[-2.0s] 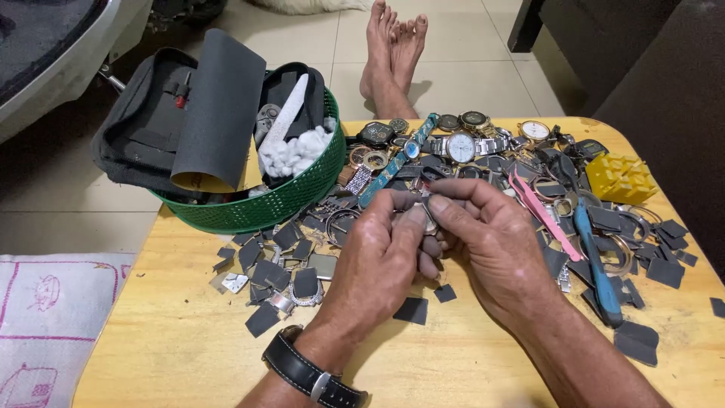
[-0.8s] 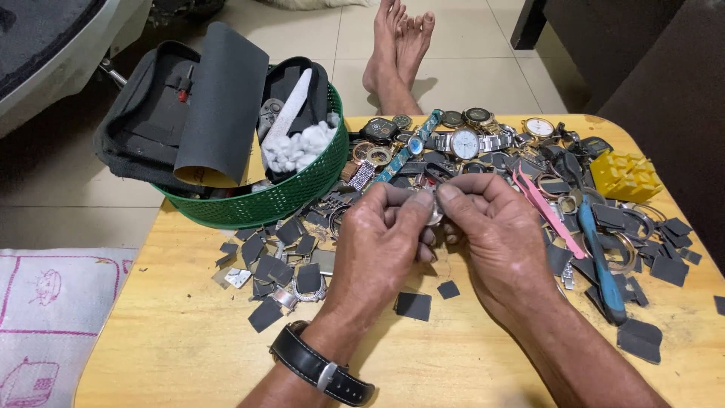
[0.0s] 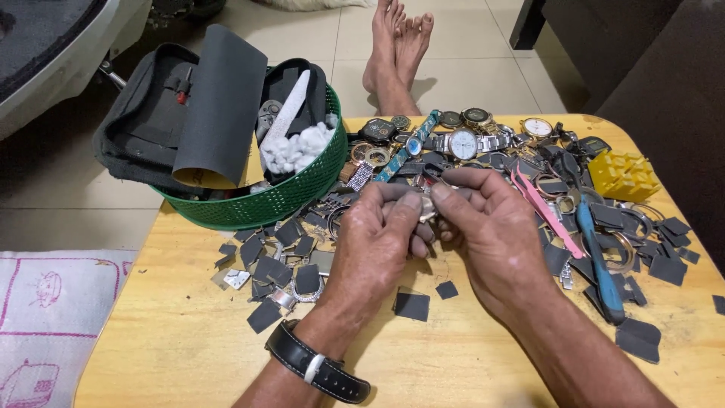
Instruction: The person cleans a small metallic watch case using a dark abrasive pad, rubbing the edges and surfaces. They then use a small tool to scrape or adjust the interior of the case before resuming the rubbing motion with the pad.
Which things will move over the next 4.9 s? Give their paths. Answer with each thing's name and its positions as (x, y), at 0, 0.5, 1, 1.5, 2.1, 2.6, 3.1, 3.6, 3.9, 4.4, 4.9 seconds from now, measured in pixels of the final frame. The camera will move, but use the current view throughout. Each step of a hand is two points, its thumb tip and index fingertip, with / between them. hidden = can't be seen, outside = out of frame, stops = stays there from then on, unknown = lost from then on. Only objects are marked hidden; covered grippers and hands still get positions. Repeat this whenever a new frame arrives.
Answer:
small dark sandpaper piece: (436, 196) (432, 200) (428, 203) (423, 207) (450, 187) (438, 200) (434, 210) (437, 207) (440, 206) (437, 201) (435, 201)
left hand: (416, 203)/(420, 197) (412, 203)/(422, 197) (414, 203)/(418, 196) (412, 199)/(410, 190) (413, 200)/(415, 196) (412, 202)/(424, 193) (411, 199)/(419, 190) (410, 201)/(420, 192) (421, 208)/(437, 198) (420, 210)/(434, 201) (417, 209)/(429, 198)
right hand: (442, 198)/(446, 177) (442, 203)/(441, 188) (436, 208)/(437, 189) (430, 213)/(432, 191) (460, 195)/(461, 174) (446, 204)/(440, 182) (442, 207)/(438, 198) (444, 206)/(441, 196) (450, 202)/(441, 195) (444, 203)/(440, 189) (441, 203)/(438, 193)

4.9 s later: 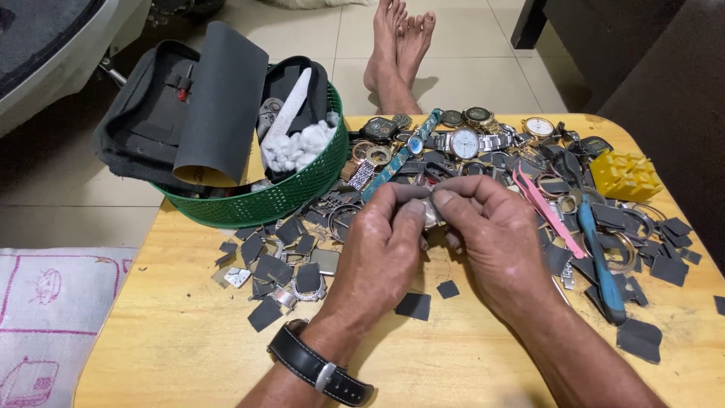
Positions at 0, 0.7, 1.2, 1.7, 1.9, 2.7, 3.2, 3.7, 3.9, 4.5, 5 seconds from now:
left hand: (418, 209)/(430, 198) (417, 209)/(421, 198) (417, 210)/(423, 201) (430, 218)/(428, 191) (424, 213)/(415, 169) (421, 203)/(422, 196) (416, 202)/(425, 191) (419, 202)/(428, 198) (417, 198)/(428, 191) (415, 194)/(416, 195) (418, 191)/(414, 192)

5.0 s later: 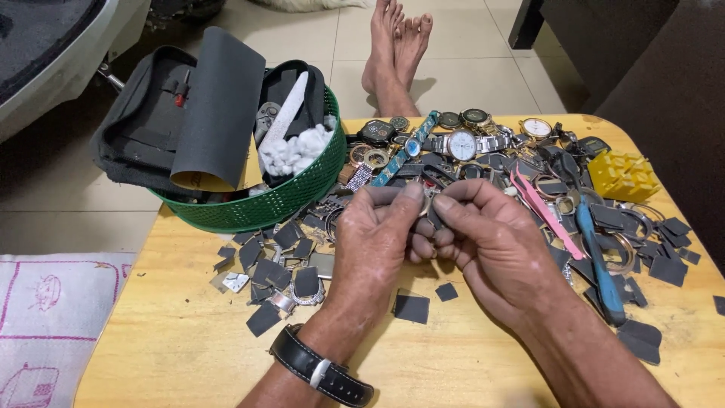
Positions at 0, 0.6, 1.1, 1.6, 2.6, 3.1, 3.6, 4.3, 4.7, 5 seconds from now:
small metal watch case: (423, 205) (416, 208) (410, 210) (420, 211) (424, 214) (437, 221) (424, 210) (416, 207) stops
small dark sandpaper piece: (436, 211) (427, 213) (419, 212) (432, 205) (431, 205) (438, 198) (430, 200) (427, 211) stops
left hand: (415, 195)/(412, 196) (411, 197)/(405, 200) (404, 197)/(413, 198) (412, 200)/(419, 196) (415, 203)/(428, 202) (427, 209)/(435, 204) (416, 193)/(420, 201) (409, 193)/(417, 200) stops
right hand: (446, 205)/(441, 198) (442, 210)/(437, 197) (430, 214)/(437, 213) (440, 203)/(430, 189) (442, 198)/(435, 191) (450, 192)/(441, 185) (437, 196)/(437, 193) (436, 208)/(434, 197) stops

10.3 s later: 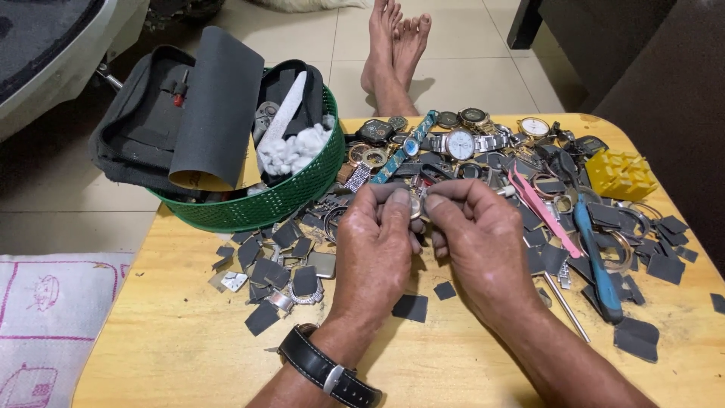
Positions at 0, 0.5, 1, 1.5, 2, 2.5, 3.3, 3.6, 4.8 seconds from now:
small metal watch case: (413, 205) (422, 212) (434, 223) (418, 205) (410, 205) stops
left hand: (407, 200)/(411, 194) (416, 204)/(426, 204) (425, 212)/(421, 189) (413, 200)/(415, 191) (404, 195)/(410, 193) (402, 191)/(410, 196) (401, 191)/(404, 194) (395, 187)/(404, 191) (405, 190)/(409, 186)
right hand: (431, 211)/(430, 194) (435, 201)/(431, 188) (444, 201)/(434, 196) (430, 201)/(424, 203) (440, 201)/(430, 193) (430, 205)/(426, 197) (429, 208)/(426, 201) (424, 210)/(420, 203) (428, 205)/(429, 194)

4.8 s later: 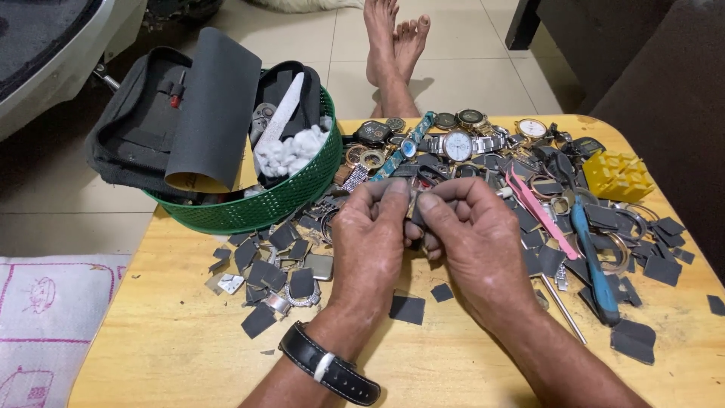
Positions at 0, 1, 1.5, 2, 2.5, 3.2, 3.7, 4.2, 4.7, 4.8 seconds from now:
small metal watch case: (409, 204) (413, 200) (415, 204) (421, 205) (423, 213) (423, 209) (426, 214) stops
small dark sandpaper piece: (420, 211) (444, 198) (430, 201) (437, 203) (436, 199) (436, 211) (436, 207) (434, 204) stops
left hand: (405, 191)/(410, 187) (407, 196)/(410, 189) (406, 199)/(424, 188) (413, 200)/(420, 199) (416, 204)/(424, 203) (418, 202)/(418, 195) (424, 208)/(427, 202) (422, 206)/(426, 204) (420, 210)/(426, 196) (419, 212)/(416, 187)
right hand: (428, 206)/(429, 196) (447, 203)/(453, 177) (434, 208)/(433, 183) (443, 200)/(436, 183) (440, 199)/(434, 186) (444, 203)/(433, 182) (439, 201)/(436, 183) (438, 201)/(433, 184) (435, 196)/(426, 197) (436, 199)/(430, 192)

